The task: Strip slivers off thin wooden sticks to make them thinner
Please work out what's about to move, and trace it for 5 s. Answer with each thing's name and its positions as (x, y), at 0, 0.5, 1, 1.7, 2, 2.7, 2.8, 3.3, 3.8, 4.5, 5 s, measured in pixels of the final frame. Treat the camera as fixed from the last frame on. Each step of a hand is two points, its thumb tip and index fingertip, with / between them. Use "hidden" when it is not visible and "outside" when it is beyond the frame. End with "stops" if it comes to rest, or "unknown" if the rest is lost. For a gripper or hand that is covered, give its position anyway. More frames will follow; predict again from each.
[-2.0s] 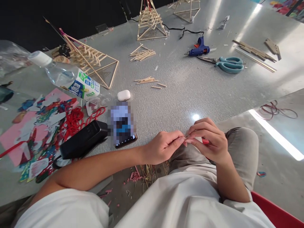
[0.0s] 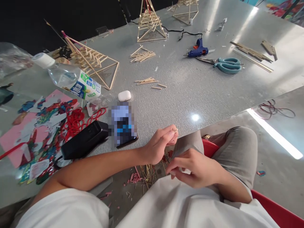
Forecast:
short thin wooden stick: (177, 130) (185, 135) (184, 135) (185, 134) (185, 135) (187, 135) (187, 135) (186, 133) (188, 133) (185, 134) (188, 135)
left hand: (176, 130)/(169, 142) (185, 139)/(186, 144) (185, 139)/(186, 144) (186, 138)/(188, 140) (186, 139)/(188, 143) (185, 139)/(194, 137) (186, 139)/(194, 137) (187, 137)/(192, 139) (186, 137)/(192, 135) (186, 138)/(186, 145) (186, 139)/(191, 138)
right hand: (172, 169)/(167, 172) (188, 137)/(187, 134) (188, 136)/(184, 134) (189, 134)/(185, 133) (193, 138)/(187, 135) (199, 136)/(191, 139) (199, 136)/(191, 139) (196, 133)/(190, 135) (193, 133)/(190, 132) (191, 132)/(185, 129) (197, 134)/(195, 131)

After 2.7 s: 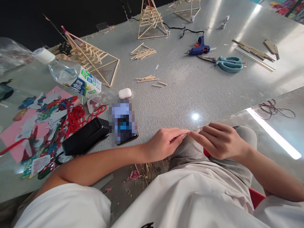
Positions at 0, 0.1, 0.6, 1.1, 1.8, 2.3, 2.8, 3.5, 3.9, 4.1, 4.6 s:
left hand: (185, 137)/(194, 135) (185, 137)/(193, 136) (187, 135)/(191, 137) (186, 135)/(192, 134) (186, 136)/(186, 143) (186, 137)/(191, 136) (187, 136)/(189, 138) stops
right hand: (198, 134)/(190, 137) (198, 134)/(190, 137) (195, 132)/(190, 133) (193, 132)/(190, 130) (191, 131)/(185, 128) (197, 132)/(195, 129) (173, 151)/(174, 154) (189, 132)/(185, 129) (189, 131)/(185, 126) (189, 130)/(185, 127) (190, 132)/(186, 128)

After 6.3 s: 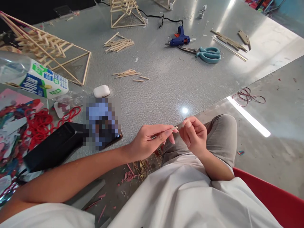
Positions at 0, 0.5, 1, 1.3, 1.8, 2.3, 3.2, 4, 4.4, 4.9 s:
short thin wooden stick: (174, 129) (170, 126) (175, 130) (179, 134) (177, 132) (174, 132) (180, 142) (179, 147) stops
left hand: (172, 132)/(178, 135) (169, 127)/(172, 133) (172, 133)/(180, 132) (174, 138)/(181, 136) (173, 137)/(181, 135) (171, 135)/(177, 136) (175, 143)/(180, 145) (175, 148)/(177, 152) (177, 150)/(185, 149) (177, 150)/(186, 148)
right hand: (185, 123)/(180, 127) (159, 151)/(155, 152) (181, 130)/(179, 128) (182, 134)/(181, 135) (181, 133)/(180, 133) (181, 130)/(177, 132) (184, 145)/(181, 148) (184, 147)/(184, 154) (183, 156)/(190, 163) (177, 160)/(184, 158)

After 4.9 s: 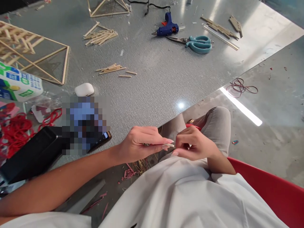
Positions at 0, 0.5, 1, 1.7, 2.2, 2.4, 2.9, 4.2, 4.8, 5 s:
short thin wooden stick: (170, 146) (169, 137) (169, 149) (168, 134) (171, 133) (166, 134) (168, 132) (167, 136) stops
left hand: (168, 147)/(176, 145) (166, 140)/(173, 138) (168, 146)/(171, 150) (165, 135)/(170, 136) (165, 136)/(175, 130) (164, 136)/(173, 124) (164, 136)/(172, 129) (165, 135)/(171, 119) (163, 134)/(169, 122) (164, 133)/(169, 122)
right hand: (168, 157)/(176, 154) (172, 139)/(169, 138) (172, 149)/(172, 151) (173, 144)/(171, 147) (169, 136)/(172, 141) (171, 135)/(169, 142) (172, 131)/(175, 140) (175, 137)/(168, 134) (173, 137)/(168, 137) (173, 138)/(169, 137)

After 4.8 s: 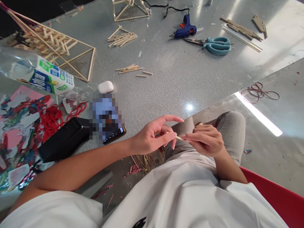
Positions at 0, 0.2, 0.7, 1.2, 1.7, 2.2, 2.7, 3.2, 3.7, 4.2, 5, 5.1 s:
left hand: (176, 134)/(182, 123) (177, 133)/(181, 123) (177, 133)/(181, 123) (176, 135)/(180, 124) (177, 135)/(179, 123) (177, 133)/(180, 123) (177, 133)/(180, 123) (177, 133)/(180, 122) (177, 133)/(180, 122) (177, 133)/(181, 121) (176, 137)/(181, 134) (176, 137)/(181, 134)
right hand: (185, 138)/(181, 137) (185, 139)/(181, 137) (183, 141)/(180, 138) (185, 139)/(180, 136) (183, 141)/(182, 141) (184, 141)/(182, 141) (185, 140)/(182, 141) (184, 141)/(182, 140) (185, 141)/(182, 141) (186, 141)/(183, 140) (205, 137)/(196, 147) (197, 140)/(188, 142)

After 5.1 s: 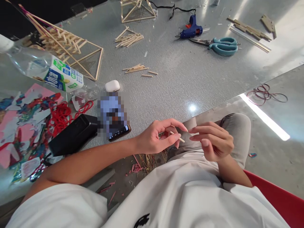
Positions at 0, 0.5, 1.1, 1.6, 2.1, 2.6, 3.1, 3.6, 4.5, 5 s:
short thin wooden stick: (180, 139) (182, 131) (180, 135) (186, 132) (183, 137) (181, 136) (179, 135) (180, 135) (181, 142) (181, 145)
left hand: (180, 136)/(185, 134) (182, 136)/(187, 130) (183, 138)/(179, 146) (183, 138)/(181, 150) (182, 140)/(171, 150) (180, 136)/(169, 148) (178, 136)/(170, 146) (179, 138)/(170, 145) (179, 144)/(168, 148) (178, 147)/(167, 151)
right hand: (201, 140)/(192, 143) (187, 137)/(185, 143) (186, 133)/(184, 127) (192, 127)/(191, 130) (186, 136)/(188, 136) (184, 136)/(183, 138) (184, 135)/(184, 137) (180, 138)/(181, 139) (187, 144)/(183, 144) (183, 145)/(185, 146)

